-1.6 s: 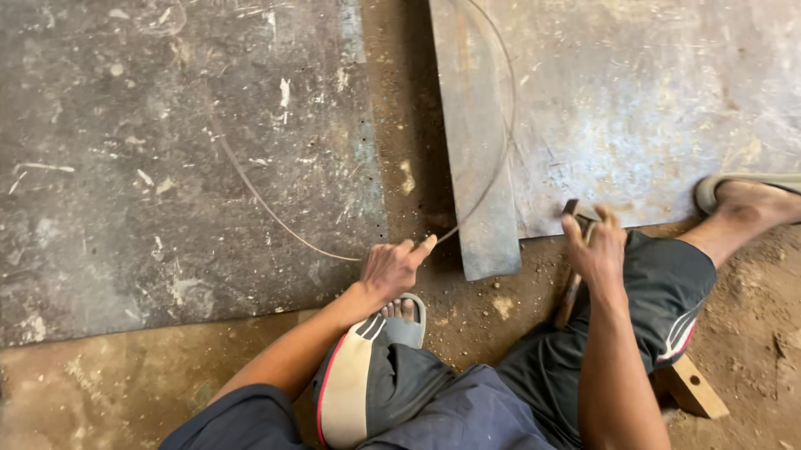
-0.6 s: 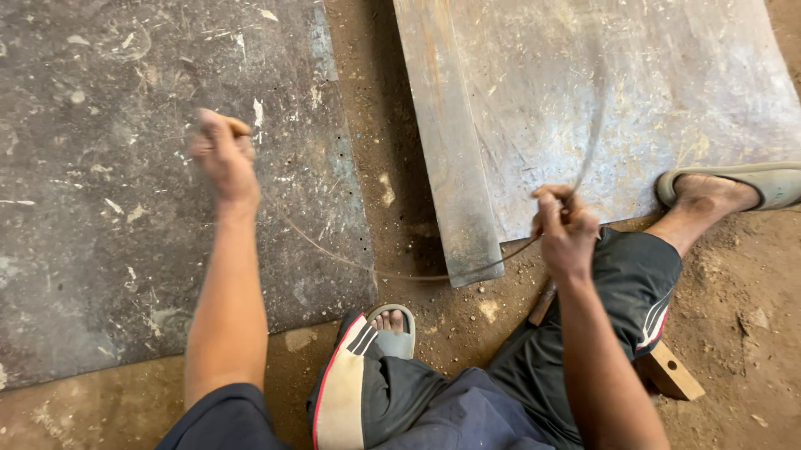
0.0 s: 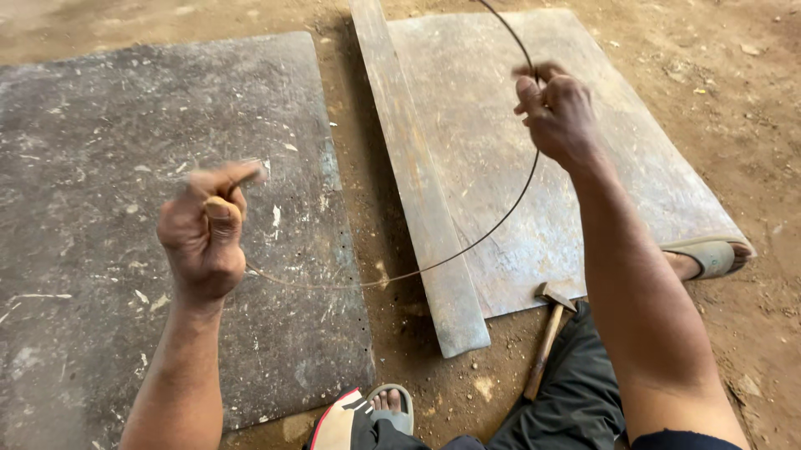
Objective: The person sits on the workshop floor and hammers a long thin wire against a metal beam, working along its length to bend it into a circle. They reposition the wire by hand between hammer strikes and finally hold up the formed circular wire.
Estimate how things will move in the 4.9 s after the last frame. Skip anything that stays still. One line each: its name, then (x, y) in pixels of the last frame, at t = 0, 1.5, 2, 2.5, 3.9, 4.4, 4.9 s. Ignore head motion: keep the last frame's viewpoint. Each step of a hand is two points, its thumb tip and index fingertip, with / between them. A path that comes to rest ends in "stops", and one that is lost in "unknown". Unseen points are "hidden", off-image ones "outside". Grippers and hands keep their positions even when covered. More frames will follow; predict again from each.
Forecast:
long thin curved wire: (407, 275) (384, 269) (396, 324) (363, 389) (319, 261) (313, 260) (300, 184)
left hand: (226, 202)/(250, 179) (307, 72)/(297, 96) (200, 212)/(230, 201) (221, 261)/(243, 273) unknown
right hand: (529, 78)/(523, 91) (486, 204)/(485, 226) (518, 204)/(509, 220) (497, 222)/(488, 241) (361, 448)/(379, 434) (360, 415)/(369, 406) (362, 324)/(377, 331)

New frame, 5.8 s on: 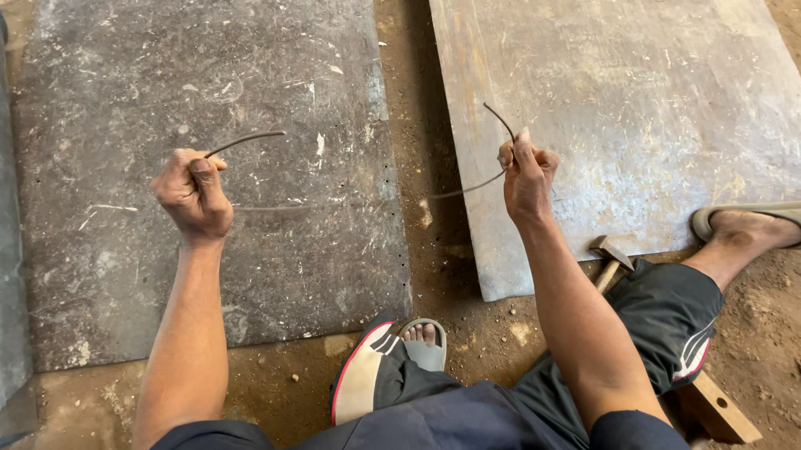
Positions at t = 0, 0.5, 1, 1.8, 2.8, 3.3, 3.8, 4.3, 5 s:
long thin curved wire: (338, 204) (444, 247) (432, 279) (427, 224) (423, 225) (406, 235) (368, 242) (373, 239) (457, 247)
steel rail beam with holes: (482, 144) (482, 144) (482, 144) (495, 238) (464, 234) (466, 229) (466, 229) (483, 238) (495, 237)
left hand: (203, 156)/(217, 164) (237, 200)/(251, 193) (296, 234)/(317, 229) (305, 162)/(316, 154) (329, 172)/(338, 178) (303, 195)/(317, 198) (259, 235)/(274, 242) (274, 244)/(283, 247) (399, 196)/(408, 202)
right hand: (525, 119)/(513, 148) (575, 110)/(567, 144) (600, 160)/(599, 158) (480, 291)/(516, 298) (472, 299)/(474, 310) (470, 295)/(468, 293) (471, 288)/(478, 288) (492, 297)/(496, 295) (556, 310)/(571, 318)

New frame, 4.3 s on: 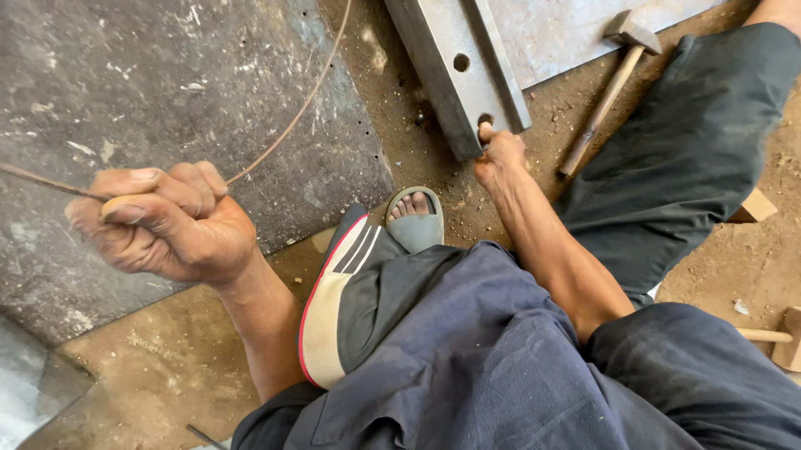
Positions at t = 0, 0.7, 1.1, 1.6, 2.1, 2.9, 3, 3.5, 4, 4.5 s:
long thin curved wire: (288, 130) (422, 90) (419, 82) (392, 106) (404, 90) (375, 103) (383, 104) (415, 97) (420, 93) (422, 95)
metal-headed hammer with wooden handle: (608, 93) (619, 83) (613, 96) (519, 98) (483, 102) (512, 95) (494, 103) (521, 102) (520, 93) (505, 100)
steel rail beam with holes: (458, 69) (479, 63) stops
left hand: (119, 206)/(149, 196) (305, 31)/(326, 37) (300, 55)/(316, 72) (319, 116)/(338, 112) (336, 105)/(356, 91) (404, 87)/(398, 89) (404, 89)/(397, 93) (395, 90)/(389, 102) (384, 82)/(379, 93) (384, 71)/(375, 68)
right hand: (478, 127)/(483, 122) (556, 122)/(575, 126) (576, 127)/(573, 141) (513, 152)/(513, 177) (483, 151)/(493, 181) (503, 153)/(504, 182) (501, 155)/(505, 183) (505, 156)/(506, 184) (507, 151)/(507, 180) (501, 154)/(504, 182)

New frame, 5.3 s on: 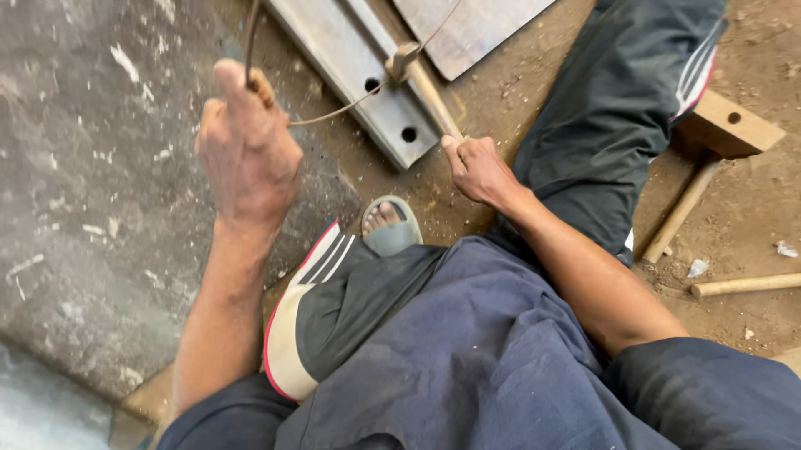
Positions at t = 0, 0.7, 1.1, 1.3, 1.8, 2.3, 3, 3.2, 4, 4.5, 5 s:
long thin curved wire: (319, 119) (324, 116) (336, 114) (327, 115) (314, 112) (298, 112) (282, 103) (274, 104) (269, 104) (274, 115) (261, 118)
metal-headed hammer with wooden handle: (428, 96) (433, 87) (454, 84) (437, 82) (419, 97) (431, 78) (419, 81) (421, 83) (420, 81) (433, 85) (439, 76)
left hand: (268, 102)/(252, 89) (316, 107)/(310, 113) (309, 106)/(302, 114) (301, 100)/(289, 107) (280, 83)/(244, 51) (260, 62)/(248, 45) (228, 46)/(226, 42) (284, 79)/(286, 78) (272, 86)/(236, 79) (258, 88)/(222, 65) (226, 65)/(192, 38)
right hand: (445, 141)/(465, 169) (450, 137)/(466, 163) (456, 139)/(466, 168) (454, 137)/(467, 166) (450, 139)/(467, 164) (448, 138)/(466, 163) (437, 127)/(462, 154) (437, 125)/(462, 155) (444, 132)/(462, 161) (446, 138)/(469, 167) (458, 129)/(470, 159)

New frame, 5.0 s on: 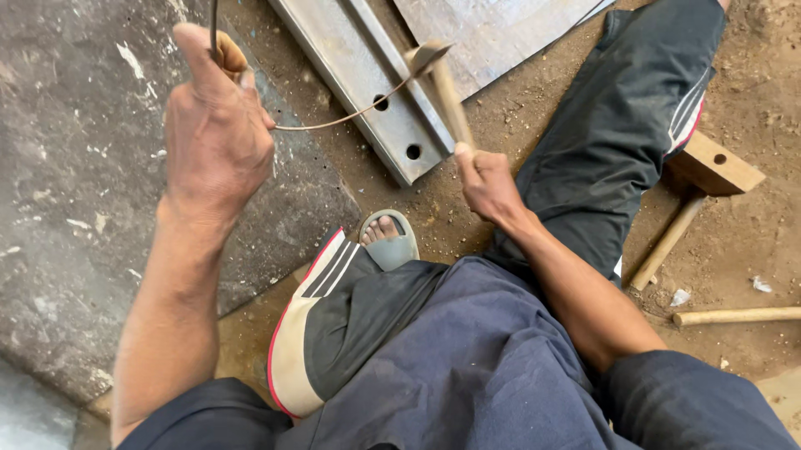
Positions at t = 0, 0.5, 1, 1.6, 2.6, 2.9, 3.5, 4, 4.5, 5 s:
long thin curved wire: (278, 127) (287, 124) (285, 121) (286, 126) (283, 159) (340, 155) (297, 151) (320, 114) (320, 121) (334, 115)
metal-headed hammer with wooden handle: (448, 98) (447, 90) (435, 93) (431, 108) (509, 179) (509, 179) (506, 177) (516, 164) (432, 103) (430, 101)
left hand: (248, 74)/(220, 46) (254, 62)/(241, 26) (239, 61)/(238, 25) (262, 68)/(245, 32) (288, 147)/(247, 140) (339, 160)/(328, 145) (120, 83)/(155, 88) (206, 78)/(238, 101) (248, 123)/(274, 117) (283, 117)/(300, 124)
right hand: (462, 149)/(471, 179) (458, 148)/(464, 162) (450, 148)/(456, 171) (451, 154)/(460, 181) (457, 151)/(460, 140) (436, 89)/(436, 94) (494, 121)/(517, 118) (490, 163)/(499, 171) (447, 154)/(462, 175) (442, 149)/(454, 174)

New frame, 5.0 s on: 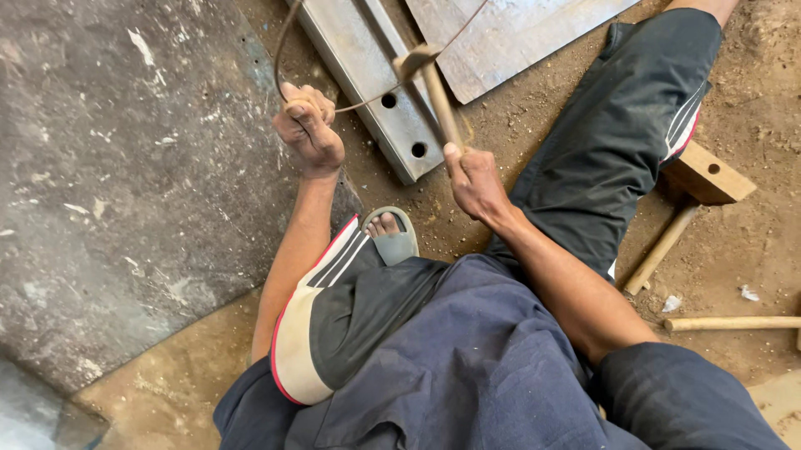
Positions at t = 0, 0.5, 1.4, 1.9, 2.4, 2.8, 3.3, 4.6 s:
long thin curved wire: (344, 109) (341, 115) (323, 109) (360, 106) (353, 116) (343, 126) (341, 140) (368, 116)
metal-headed hammer with wooden handle: (438, 101) (433, 113) (433, 113) (433, 114) (462, 99) (442, 120) (469, 123) (454, 106)
left hand: (295, 108)/(310, 116) (288, 105)/(302, 118) (241, 55)/(262, 59) (326, 95)/(328, 90) (314, 97)/(313, 92) (305, 101)/(302, 96) (307, 100)/(300, 87) (326, 100)/(321, 112)
right hand: (447, 148)/(457, 174) (449, 148)/(461, 177) (447, 154)/(467, 179) (447, 155)/(466, 181) (465, 154)/(468, 179) (460, 163)/(468, 189) (469, 173)/(474, 196) (464, 154)/(469, 182)

